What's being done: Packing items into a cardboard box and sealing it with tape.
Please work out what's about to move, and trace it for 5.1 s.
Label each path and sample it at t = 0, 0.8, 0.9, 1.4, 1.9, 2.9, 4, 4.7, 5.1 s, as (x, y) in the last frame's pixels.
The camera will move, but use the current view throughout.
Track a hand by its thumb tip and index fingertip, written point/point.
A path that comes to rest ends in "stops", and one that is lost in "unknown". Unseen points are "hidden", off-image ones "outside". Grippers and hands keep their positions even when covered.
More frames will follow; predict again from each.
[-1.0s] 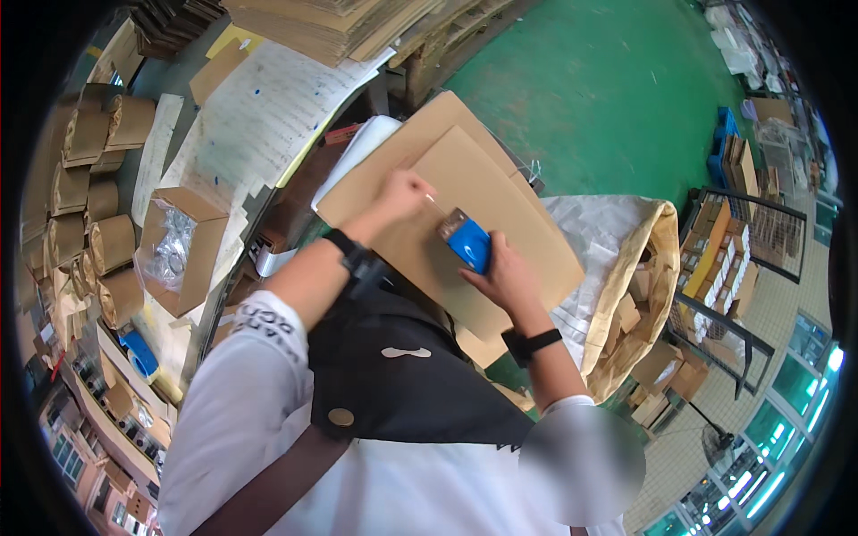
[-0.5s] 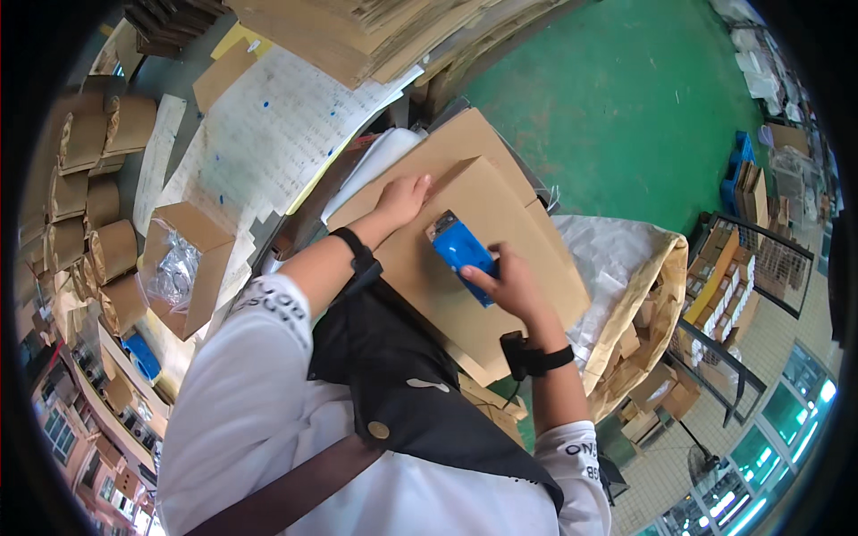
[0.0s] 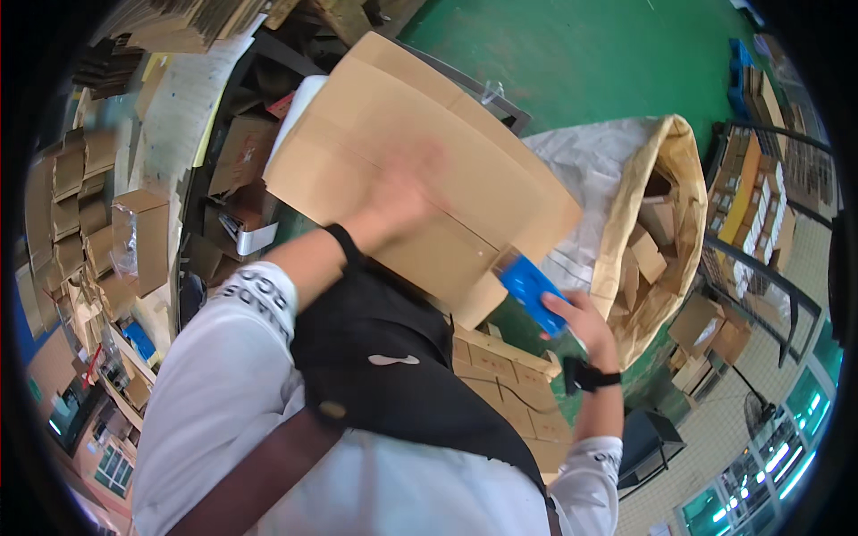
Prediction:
blue tape dispenser: (531, 291) (482, 192) (304, 154) (168, 119) stops
large taped cardboard box: (422, 214) (422, 214) (422, 214) (418, 198) (429, 233) (340, 459) (326, 521) (370, 492) (372, 473)
left hand: (439, 198)/(436, 156) (459, 246)/(472, 236) (309, 207)/(316, 190) (283, 84)/(299, 93) (513, 233)/(507, 243) (450, 473)/(451, 461) (375, 511)/(371, 509) (360, 482)/(357, 469) (368, 466)/(362, 446)
right hand: (542, 290)/(535, 305) (494, 269)/(503, 248) (436, 263)/(446, 224) (484, 286)/(478, 278) (443, 271)/(437, 267) (364, 471)/(360, 451) unknown

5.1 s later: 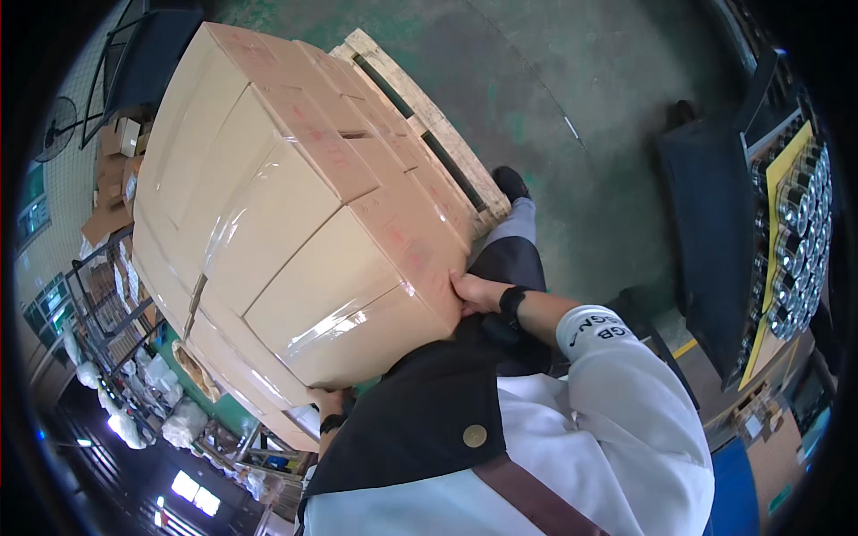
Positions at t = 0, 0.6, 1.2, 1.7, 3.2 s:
large taped cardboard box: (355, 292) (351, 293) (336, 299) (336, 306) (336, 306)
left hand: (304, 385)/(323, 373) (320, 374)/(333, 359) (331, 380)/(342, 346) (402, 329)/(420, 301) (400, 474)/(378, 456)
right hand: (447, 271)/(437, 288) (468, 263)/(457, 277) (432, 196)/(436, 211) unknown

